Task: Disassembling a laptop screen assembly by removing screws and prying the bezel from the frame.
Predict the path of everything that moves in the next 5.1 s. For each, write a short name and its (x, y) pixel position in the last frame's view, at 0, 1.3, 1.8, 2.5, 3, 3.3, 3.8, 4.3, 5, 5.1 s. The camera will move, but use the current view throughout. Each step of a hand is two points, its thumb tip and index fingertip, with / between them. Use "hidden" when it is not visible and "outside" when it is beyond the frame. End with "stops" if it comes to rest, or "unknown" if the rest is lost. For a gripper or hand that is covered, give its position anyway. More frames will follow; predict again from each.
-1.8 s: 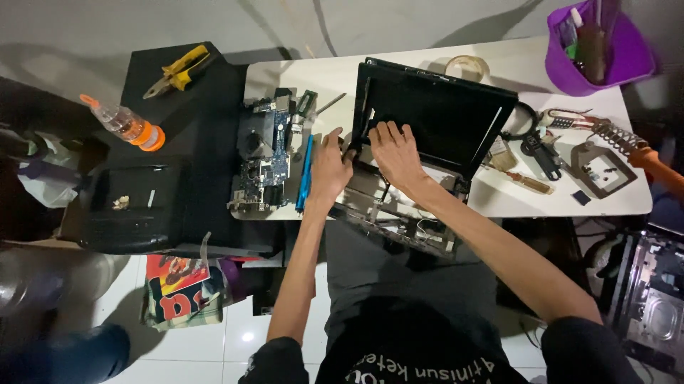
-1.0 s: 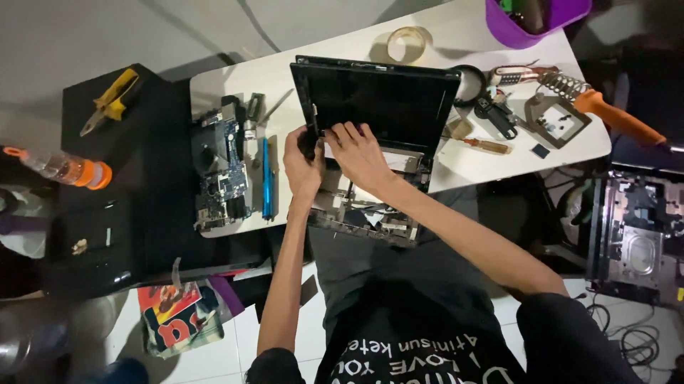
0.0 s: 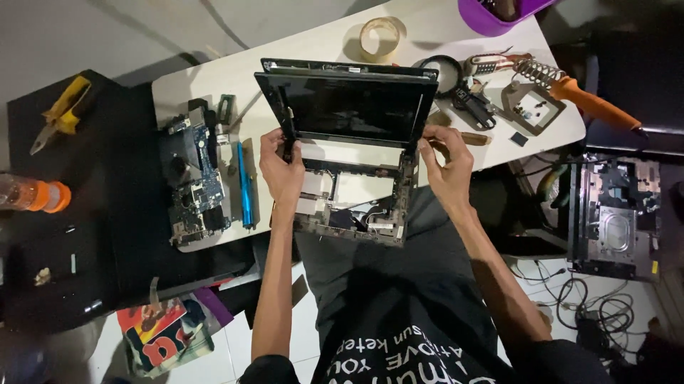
left hand: (297, 143)/(282, 132) (297, 141)/(280, 133) (303, 140)/(288, 124) (387, 145)/(391, 135) (389, 142)/(387, 137) (387, 140)/(385, 137) (388, 141)/(386, 137) (385, 145)/(387, 138) (375, 159)/(380, 136) (374, 156)/(379, 138)
right hand: (426, 139)/(426, 127) (414, 148)/(419, 146) (417, 146)/(422, 150) (409, 142)/(420, 139) (417, 136)/(415, 138) (420, 136)/(414, 136) (418, 134)/(415, 135) (415, 136)/(421, 133) (428, 94)/(432, 109) (426, 98)/(432, 107)

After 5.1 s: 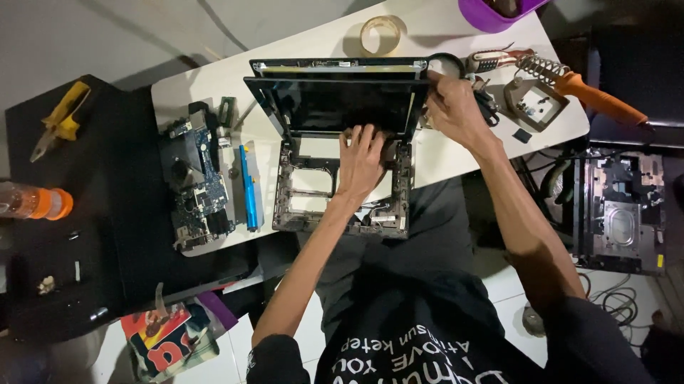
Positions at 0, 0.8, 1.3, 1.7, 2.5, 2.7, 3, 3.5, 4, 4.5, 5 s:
amber-handled screwdriver: (480, 136) (480, 136) (480, 136) (480, 136) (480, 136) (480, 136) (480, 136) (456, 136) (436, 147) (427, 147) (437, 147)
left hand: (376, 154)/(381, 136) (375, 148)/(383, 137) (379, 150)/(385, 132) (377, 150)/(386, 133) (385, 144)/(392, 134) (388, 140)/(395, 132) (390, 140)/(396, 133) (389, 139)/(395, 132) (392, 149)/(392, 144) (397, 153)/(395, 136) (393, 157)/(395, 134)
right hand: (428, 94)/(434, 103) (419, 82)/(419, 91) (417, 84)/(409, 95) (417, 83)/(410, 96) (415, 115)/(420, 113) (410, 136)/(416, 124) (418, 145)/(418, 135) (453, 134)/(452, 131) (437, 147)/(433, 150) (428, 144)/(431, 155) (427, 151)/(423, 147)

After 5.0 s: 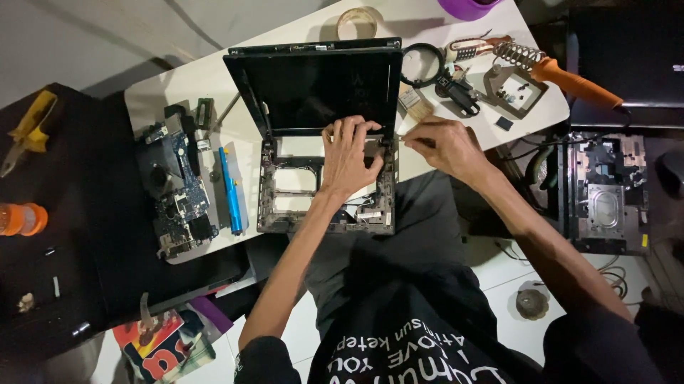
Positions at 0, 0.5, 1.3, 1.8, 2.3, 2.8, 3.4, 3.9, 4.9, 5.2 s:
amber-handled screwdriver: (418, 140) (412, 141) (406, 141) (410, 140) (403, 143) (426, 144) (426, 138) stops

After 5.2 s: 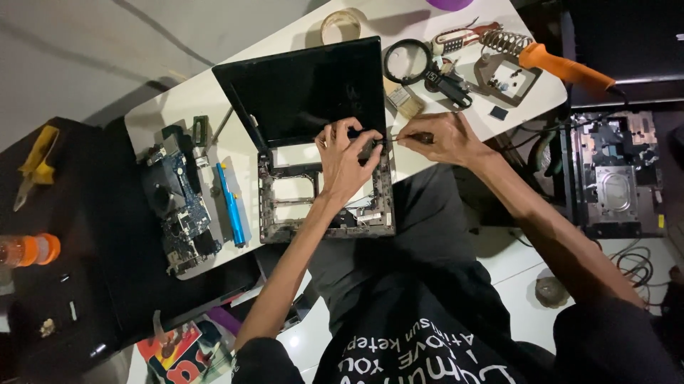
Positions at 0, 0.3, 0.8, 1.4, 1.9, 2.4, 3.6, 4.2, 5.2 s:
amber-handled screwdriver: (413, 138) (413, 137) (413, 136) (412, 143) (428, 121) (438, 135) stops
left hand: (379, 143)/(375, 140) (382, 140)/(378, 136) (382, 142)/(378, 137) (363, 140)/(365, 129) (366, 148)/(363, 135) (363, 148)/(370, 137) (260, 140)/(254, 135) (263, 135)/(251, 131) (252, 149)/(244, 150)
right hand: (398, 144)/(395, 144) (400, 141)/(400, 138) (398, 143)/(397, 137) (396, 144)/(393, 144) (424, 129)/(421, 123) (385, 136)/(395, 121) (387, 132)/(384, 128) (375, 168)/(387, 118) (402, 195)/(405, 184)

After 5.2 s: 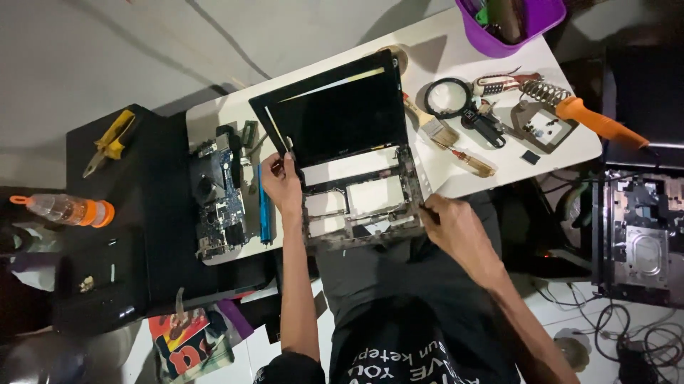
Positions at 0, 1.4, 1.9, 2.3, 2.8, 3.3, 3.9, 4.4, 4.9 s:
black laptop with loose bezel and stripped base: (347, 155) (358, 164) (365, 159) (370, 150) (371, 146) (373, 143) (374, 141) (371, 136) (366, 136)
amber-handled screwdriver: (468, 160) (468, 160) (468, 160) (468, 160) (468, 160) (467, 159) (452, 199) (437, 209) (431, 204)
left hand: (287, 155)/(280, 155) (351, 231)/(344, 226) (370, 230)/(378, 243) (378, 226)/(397, 234) (396, 225)/(392, 220) (400, 205)/(393, 183) (408, 198)/(396, 179) (411, 191)/(396, 176) (410, 182)/(399, 173)
right hand: (421, 219)/(426, 208) (403, 76)/(402, 78) (366, 52)/(369, 50) (366, 73)/(356, 69) (471, 134)/(470, 135) (467, 164)/(467, 156) (448, 209)/(448, 195) (431, 214)/(430, 202) (426, 213)/(424, 198)

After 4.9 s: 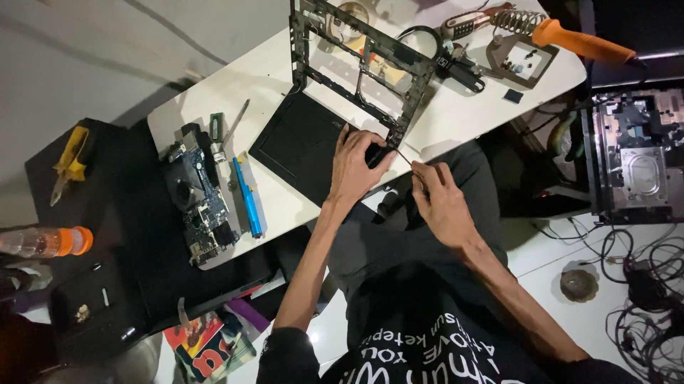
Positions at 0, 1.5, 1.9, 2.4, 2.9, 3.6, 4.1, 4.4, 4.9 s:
amber-handled screwdriver: (416, 172) (422, 163) (423, 164) (422, 164) (425, 165) (419, 159) (423, 158) (426, 159) (422, 155)
left hand: (395, 152)/(383, 145) (388, 150)/(380, 144) (387, 150)/(380, 144) (388, 150)/(377, 145) (386, 151)/(377, 144) (388, 163)/(374, 141) stops
right hand: (416, 182)/(411, 166) (419, 172)/(415, 160) (419, 170)/(414, 159) (417, 169)/(413, 157) stops

